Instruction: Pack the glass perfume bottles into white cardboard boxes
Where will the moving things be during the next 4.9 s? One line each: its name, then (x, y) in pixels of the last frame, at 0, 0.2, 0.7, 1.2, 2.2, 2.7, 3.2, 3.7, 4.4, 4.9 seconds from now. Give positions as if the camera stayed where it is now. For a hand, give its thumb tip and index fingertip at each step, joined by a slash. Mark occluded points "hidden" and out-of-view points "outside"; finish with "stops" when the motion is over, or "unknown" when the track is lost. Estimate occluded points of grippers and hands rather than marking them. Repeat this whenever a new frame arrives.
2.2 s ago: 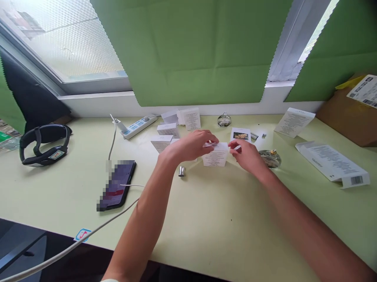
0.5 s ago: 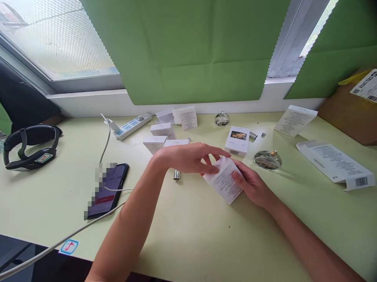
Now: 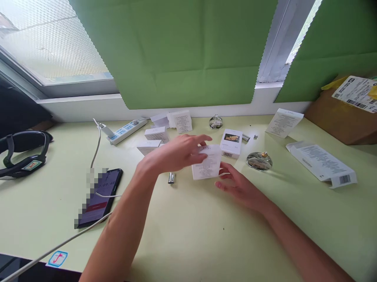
white printed perfume box: (207, 162) (202, 129) (197, 135) (199, 138) stops
round glass perfume bottle: (259, 161) (259, 161) (259, 161) (259, 161) (247, 167) (236, 173) (235, 173) (237, 173) stops
left hand: (205, 155)/(211, 141) (195, 127)/(198, 115) (193, 129)/(194, 121) (186, 124)/(187, 121) (186, 148)/(186, 144) (185, 119)/(186, 116) (244, 157)/(248, 153) (238, 170)/(244, 164) (237, 177)/(248, 167) (237, 178)/(248, 166)
right hand: (217, 182)/(216, 164) (221, 179)/(218, 166) (219, 183)/(216, 186) (282, 170)/(267, 161) (248, 171)/(244, 161) (238, 178)/(233, 167) (236, 178)/(231, 168) stops

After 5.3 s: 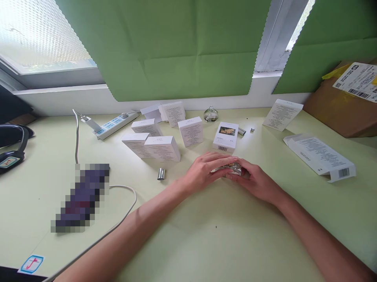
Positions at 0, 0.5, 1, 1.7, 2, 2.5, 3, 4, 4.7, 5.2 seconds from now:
silver bottle cap: (242, 132) (242, 132) (242, 132) (242, 132) (242, 132) (245, 132) (238, 148) (231, 160) stops
left hand: (230, 173)/(242, 161) (230, 173)/(242, 160) (230, 173)/(241, 161) (229, 173)/(240, 159) (228, 173)/(235, 154) (228, 173)/(232, 153) (230, 173)/(228, 148) (228, 173)/(233, 151) (228, 172)/(231, 152) (227, 172)/(235, 154)
right hand: (230, 174)/(224, 166) (229, 174)/(224, 165) (229, 174)/(224, 164) (245, 173)/(240, 154) (254, 145)/(253, 142) (241, 133)/(240, 129) (243, 151)/(240, 140) (235, 171)/(230, 156) (245, 164)/(228, 158) (237, 170)/(230, 150)

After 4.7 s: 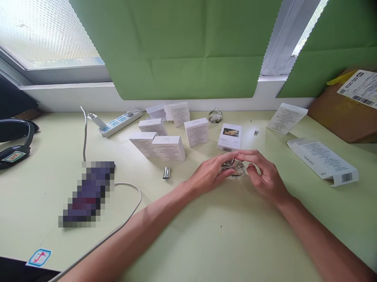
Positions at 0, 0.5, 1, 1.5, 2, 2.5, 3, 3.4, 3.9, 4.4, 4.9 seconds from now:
round glass perfume bottle: (233, 169) (233, 168) (231, 167) (231, 167) (250, 179) (294, 190) (271, 168) (263, 160) (261, 160) (267, 150) (267, 150)
silver bottle cap: (238, 163) (239, 162) (238, 158) (237, 159) (259, 157) (284, 157) (279, 145) (271, 141) (267, 142) (274, 140) (274, 139)
white perfume box with picture: (230, 137) (230, 137) (230, 137) (230, 137) (230, 137) (237, 135) (231, 147) (233, 154) (228, 161) (226, 169) (233, 171)
left hand: (234, 173)/(238, 154) (233, 172)/(241, 155) (226, 169)/(233, 147) (219, 154)/(226, 144) (224, 153)/(225, 140) (237, 148)/(239, 127) (239, 147)/(239, 128) (231, 142)/(238, 132) (234, 157)/(234, 148) (231, 163)/(224, 156) (243, 162)/(237, 156)
right hand: (250, 166)/(235, 159) (242, 171)/(236, 152) (233, 175)/(230, 154) (235, 173)/(231, 155) (259, 177)/(240, 153) (290, 178)/(248, 154) (280, 167)/(258, 148) (269, 158)/(257, 143) (266, 157)/(261, 143) (266, 151)/(273, 137) (286, 154)/(292, 131)

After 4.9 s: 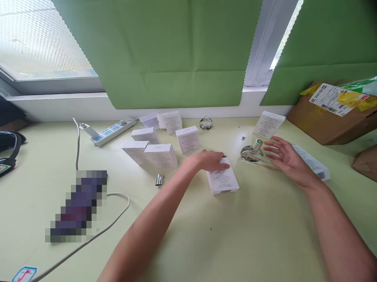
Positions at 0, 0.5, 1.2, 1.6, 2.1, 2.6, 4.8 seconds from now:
white perfume box with picture: (222, 175) (227, 177) (228, 168) (220, 147) (215, 137) stops
white printed perfume box: (269, 125) (269, 125) (268, 126) (272, 127) (290, 117) (311, 107) (271, 125)
left hand: (230, 166)/(225, 161) (234, 165)/(230, 159) (233, 184)/(231, 153) (228, 161)/(228, 144) (217, 150)/(221, 141) (239, 164)/(241, 152) (201, 106)/(202, 104)
right hand: (267, 158)/(271, 137) (294, 147)/(301, 135) (271, 124)/(279, 116) (275, 123)/(286, 112) (295, 117)/(314, 99) (322, 105)/(344, 84) (255, 166)/(259, 146)

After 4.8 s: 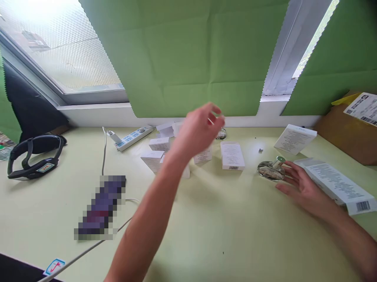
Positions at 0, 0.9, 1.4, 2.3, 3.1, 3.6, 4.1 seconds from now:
white perfume box with picture: (233, 156) (233, 156) (233, 156) (233, 156) (234, 157) (235, 161) (234, 170)
plain white folded cardboard insert: (177, 128) (183, 121) (219, 86) (248, 188) (253, 192) (256, 200) (255, 197)
left hand: (219, 121)/(219, 119) (183, 112)/(180, 110) (192, 100)/(190, 98) (244, 177)/(258, 163) (236, 167)/(236, 160) (237, 172)/(234, 153) (237, 174)/(237, 158)
right hand: (276, 184)/(281, 162) (277, 175)/(279, 162) (261, 164)/(254, 156) (258, 176)/(241, 176) (260, 195)/(243, 183) (271, 211)/(240, 193) (262, 210)/(242, 182)

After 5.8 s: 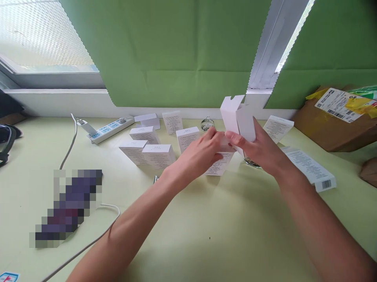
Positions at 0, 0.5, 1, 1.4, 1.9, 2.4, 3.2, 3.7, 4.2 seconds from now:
plain white folded cardboard insert: (238, 121) (231, 130) (228, 133) (232, 134) (234, 127) (236, 129) (229, 138) (226, 140) (227, 146)
left hand: (219, 155)/(225, 145) (238, 152)/(229, 147) (235, 157)/(226, 153) (225, 159)/(224, 144) (225, 150)/(224, 138) (216, 154)/(221, 145) (221, 147)/(224, 141) (220, 148)/(224, 141) (222, 154)/(218, 151)
right hand: (228, 136)/(230, 122) (222, 135)/(231, 117) (235, 129)/(228, 123) (239, 137)/(233, 124) (238, 132)/(240, 121) (236, 141)/(233, 118) (230, 148)/(221, 137) (227, 154)/(222, 149) (237, 142)/(229, 143)

